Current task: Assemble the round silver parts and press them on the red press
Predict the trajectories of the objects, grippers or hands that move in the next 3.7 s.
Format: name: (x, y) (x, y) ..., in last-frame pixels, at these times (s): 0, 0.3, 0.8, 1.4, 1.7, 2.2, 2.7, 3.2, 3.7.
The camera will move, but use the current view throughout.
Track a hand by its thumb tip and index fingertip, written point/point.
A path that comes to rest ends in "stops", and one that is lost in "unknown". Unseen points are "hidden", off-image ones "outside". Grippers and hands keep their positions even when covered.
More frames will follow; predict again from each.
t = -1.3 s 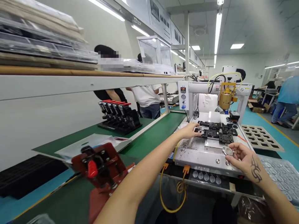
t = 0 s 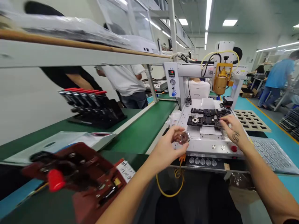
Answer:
silver watch case: (185, 137) (200, 163) (216, 182) (214, 172) (218, 174) (192, 171) (186, 170) stops
round silver disc: hidden hidden hidden hidden (237, 176) (203, 170) (191, 170) (187, 171) (188, 171)
left hand: (114, 146)/(111, 134) (124, 168)/(125, 160) (134, 188)/(137, 179) (136, 177)/(139, 170) (138, 177)/(139, 169) (126, 182)/(128, 176) (124, 187)/(128, 179) (127, 189)/(130, 180) (127, 190)/(131, 181)
right hand: (145, 126)/(144, 126) (173, 150)/(179, 151) (143, 171)/(139, 170) (155, 179)/(153, 179) (155, 171)/(153, 170) (140, 179)/(143, 185) (134, 182)/(138, 190) (131, 186)/(135, 193) (133, 185)/(136, 193)

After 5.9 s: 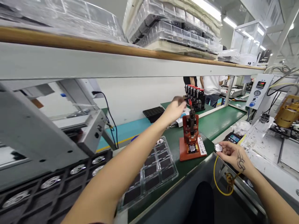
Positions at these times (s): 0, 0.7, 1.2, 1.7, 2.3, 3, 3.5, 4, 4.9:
silver watch case: (218, 148) (193, 143) (172, 137) (172, 137) (172, 137) hidden hidden hidden hidden
silver watch case: (192, 147) (185, 145) (118, 136) (105, 138) (115, 145) (115, 145) hidden hidden hidden
silver watch case: hidden (128, 148) (128, 148) (128, 148) (120, 140) (245, 190) outside hidden outside
round silver disc: (218, 147) (193, 143) (172, 137) hidden hidden hidden hidden hidden hidden
red-handled press lever: hidden (186, 105) (186, 105) (148, 114) (143, 146) stops
right hand: (143, 155)/(143, 149) (122, 151)/(123, 149) (123, 139)/(128, 144) (122, 120)/(116, 124) unknown

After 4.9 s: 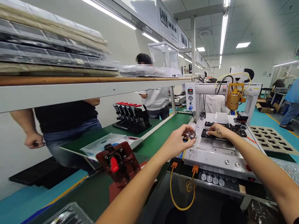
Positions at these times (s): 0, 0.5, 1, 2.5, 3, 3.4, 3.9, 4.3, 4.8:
silver watch case: (192, 135) (195, 181) (240, 205) (201, 188) (194, 187) (194, 187) (195, 187) (197, 188) (187, 177)
silver watch case: (208, 133) (210, 139) (210, 139) (210, 139) hidden hidden hidden hidden hidden
round silver disc: hidden hidden (249, 198) (228, 195) (219, 196) (206, 194) (205, 193) (207, 193) (198, 180)
left hand: (121, 143)/(120, 135) (124, 176)/(122, 164) (144, 200)/(146, 190) (141, 198)/(139, 187) (136, 196)/(140, 190) (137, 198)/(141, 191) (138, 199)/(143, 192) (142, 208)/(143, 196) (134, 199)/(131, 183)
right hand: (132, 136)/(136, 136) (182, 154)/(184, 154) (158, 188)/(153, 185) (152, 191)/(153, 196) (149, 196)/(154, 209) (143, 197)/(148, 208) (143, 199)/(148, 209) (144, 201)/(149, 210) (137, 194)/(139, 198)

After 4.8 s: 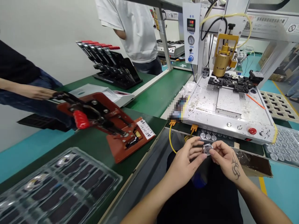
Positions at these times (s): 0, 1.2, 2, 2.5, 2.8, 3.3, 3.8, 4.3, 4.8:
silver watch case: hidden (132, 112) (133, 103) (66, 117) (12, 134) (26, 138) (34, 161) (34, 161) hidden
silver watch case: (207, 149) hidden (116, 105) (71, 111) hidden hidden hidden hidden hidden
silver watch case: (64, 160) (64, 160) (64, 160) (64, 160) (64, 160) (64, 160) (64, 160) (93, 112) (232, 146)
round silver disc: hidden (132, 112) (133, 103) (77, 118) (12, 134) (26, 150) (34, 161) (34, 161) hidden
round silver disc: (207, 149) (160, 105) (135, 101) (116, 103) (90, 104) hidden hidden hidden hidden
red-handled press lever: (81, 119) (114, 43) hidden hidden hidden outside (69, 129) stops
left hand: (131, 156)/(129, 143) outside (61, 145)/(59, 143) outside unknown
right hand: (135, 153)/(136, 155) (92, 141)/(91, 130) (68, 140)/(68, 135) (55, 149)/(58, 144) outside/(26, 88) outside (60, 154)/(55, 144) (114, 147)/(111, 143) (113, 153)/(112, 140)

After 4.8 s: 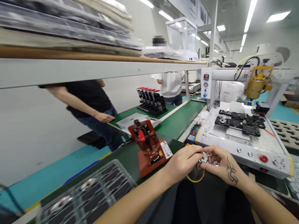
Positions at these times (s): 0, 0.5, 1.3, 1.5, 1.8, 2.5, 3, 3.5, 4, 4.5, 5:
silver watch case: (224, 121) (257, 129) (233, 125) (219, 134) (224, 160) (250, 201) (236, 190) (243, 189) (217, 179) (213, 178) (212, 179)
silver watch case: (204, 157) outside (246, 126) (242, 125) (212, 116) (212, 116) (212, 116) (212, 116) (212, 116) hidden hidden
round silver disc: hidden hidden hidden hidden hidden (259, 196) (270, 201) (283, 209) (250, 196) (232, 190) (224, 188)
left hand: (127, 161)/(132, 161) (148, 126)/(148, 121) (138, 126)/(138, 120) (133, 135)/(134, 127) (138, 154)/(139, 145) (147, 185)/(152, 176) (146, 182)/(151, 175) (154, 180)/(153, 169) (148, 173)/(149, 170) (147, 176)/(150, 172) (149, 178)/(152, 173)
right hand: (127, 167)/(127, 157) (179, 151)/(179, 143) (145, 123)/(148, 123) (145, 123)/(148, 123) (175, 129)/(174, 129) (157, 172)/(154, 170) (156, 179)/(152, 179) (167, 174)/(167, 176) (161, 177)/(163, 185) (155, 176)/(159, 185) (152, 178)/(156, 187)

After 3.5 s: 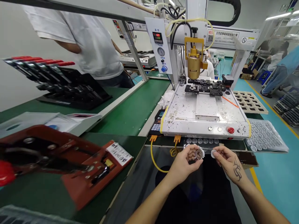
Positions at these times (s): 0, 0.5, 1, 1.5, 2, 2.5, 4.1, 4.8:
silver watch case: (88, 137) (88, 137) (88, 137) (88, 137) (88, 137) (88, 137) (88, 137) (96, 131)
silver watch case: (199, 154) (186, 154) (184, 153) (182, 153) (184, 152) (180, 145) (131, 114) (116, 113)
round silver disc: hidden hidden hidden hidden hidden hidden (114, 122) (101, 128)
round silver disc: (214, 154) (198, 152) (189, 153) (184, 154) (186, 153) (180, 145) (130, 114) (115, 114)
left hand: (128, 163)/(126, 152) (120, 164)/(122, 157) (120, 169)/(123, 159) (122, 170)/(125, 160) (125, 172)/(126, 161) (114, 167)/(112, 156) unknown
right hand: (140, 154)/(139, 154) (134, 160)/(137, 165) (128, 164)/(132, 170) (126, 166)/(130, 172) (127, 166)/(131, 171) (117, 164)/(120, 165) (62, 165)/(59, 156) (39, 172)/(36, 169)

